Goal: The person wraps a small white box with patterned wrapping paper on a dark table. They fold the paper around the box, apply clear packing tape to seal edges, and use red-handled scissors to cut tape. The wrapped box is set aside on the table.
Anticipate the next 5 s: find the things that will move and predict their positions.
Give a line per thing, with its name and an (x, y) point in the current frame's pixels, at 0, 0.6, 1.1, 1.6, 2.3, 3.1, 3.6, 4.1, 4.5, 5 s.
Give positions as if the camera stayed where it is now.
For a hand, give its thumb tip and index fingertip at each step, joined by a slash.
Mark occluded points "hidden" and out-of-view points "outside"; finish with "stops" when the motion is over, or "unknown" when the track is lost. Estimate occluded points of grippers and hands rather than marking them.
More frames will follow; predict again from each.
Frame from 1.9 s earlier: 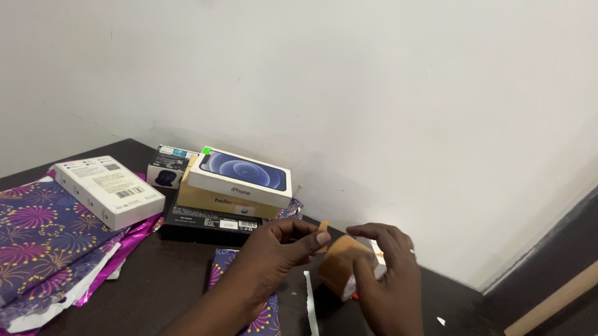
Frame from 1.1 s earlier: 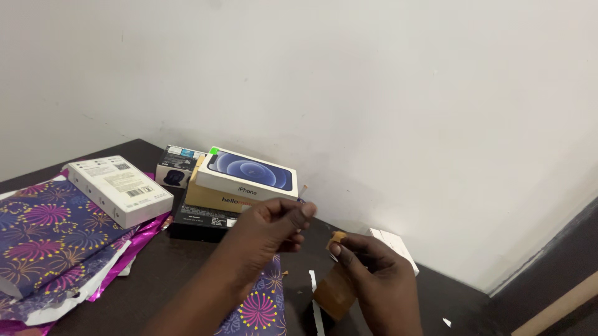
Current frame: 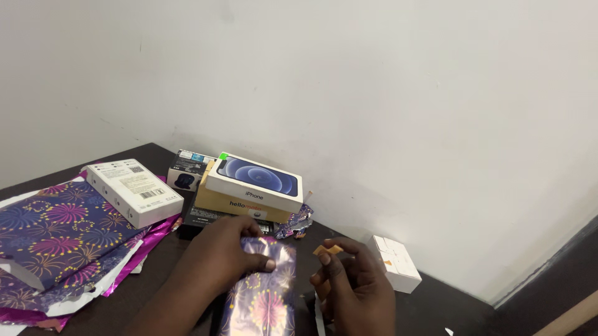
box wrapped in purple fireworks paper: (262, 291) (289, 263) (295, 264) (289, 259) (283, 264) (279, 269) (284, 272) (283, 272) (288, 271) (290, 273)
strip of brown tape: (327, 250) (356, 257) (351, 265) (337, 248) (307, 270) (314, 277) (311, 276) (311, 278) (313, 277) (323, 305)
left hand: (276, 268)/(258, 235) (301, 229)/(294, 211) (302, 235)/(293, 206) (299, 237)/(270, 184) (294, 230)/(304, 235) (312, 266)/(306, 254) (306, 261)/(305, 253) (301, 260)/(300, 252) (290, 237)/(298, 231) (300, 263)/(302, 245)
right hand: (324, 249)/(327, 244) (354, 257)/(358, 243) (360, 270)/(363, 249) (351, 246)/(349, 235) (312, 256)/(335, 244) (314, 259)/(345, 251) (312, 257)/(340, 251) (313, 260)/(340, 251) (313, 259)/(338, 254) (328, 277)/(340, 271)

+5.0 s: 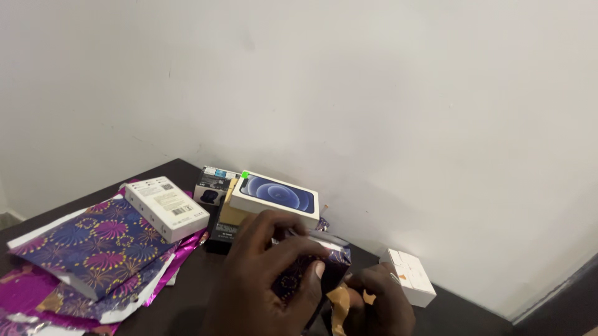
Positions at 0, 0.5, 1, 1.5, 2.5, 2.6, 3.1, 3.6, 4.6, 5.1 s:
box wrapped in purple fireworks paper: (310, 278) (310, 280) (310, 280) (310, 280) (309, 280) (306, 278) (301, 284) stops
strip of brown tape: (338, 307) outside (309, 334) (291, 306) (385, 229) (373, 242) (335, 231) (318, 242) (326, 245) (331, 247)
left hand: (318, 270)/(320, 254) outside outside/(273, 329) (283, 329)/(263, 315) (299, 240)/(305, 230) (299, 240)/(301, 231) (293, 259)/(310, 242) (296, 253)/(305, 242) (287, 257)/(309, 245) (290, 255)/(307, 245)
right hand: (343, 283)/(353, 278) outside/(349, 330) (312, 323)/(324, 303) (310, 297)/(301, 297) (363, 265)/(386, 239) (372, 256)/(377, 245) (347, 224)/(364, 247) (327, 236)/(342, 261) (346, 234)/(370, 254) (356, 247)/(346, 256)

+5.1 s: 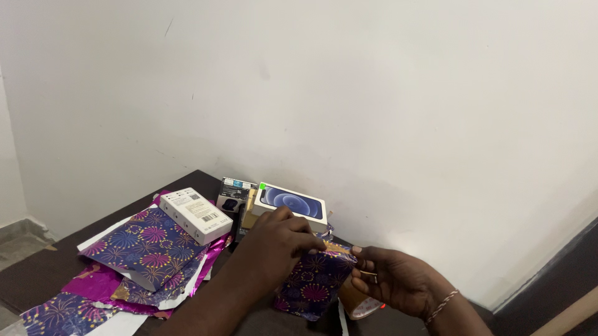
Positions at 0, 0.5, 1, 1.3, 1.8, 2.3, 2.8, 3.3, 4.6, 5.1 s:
box wrapped in purple fireworks paper: (314, 281) (312, 278) (325, 283) (351, 263) (362, 264) (327, 264) (326, 271) (312, 269) outside outside
strip of brown tape: (338, 248) (335, 245) (329, 239) hidden hidden hidden hidden hidden hidden hidden
left hand: (306, 255)/(320, 247) (303, 255)/(315, 245) (308, 246)/(319, 232) (306, 233)/(314, 206) (334, 263)/(335, 238) (320, 249)/(317, 234) (321, 248)/(321, 235) (300, 224)/(309, 229) (307, 251)/(306, 278) (305, 253)/(305, 278)
right hand: (358, 249)/(350, 257) (359, 280)/(348, 245) (349, 286)/(356, 255) (383, 257)/(378, 249) (381, 245)/(367, 252) (355, 265)/(361, 252) (351, 264)/(362, 249) (334, 266)/(354, 244) outside outside

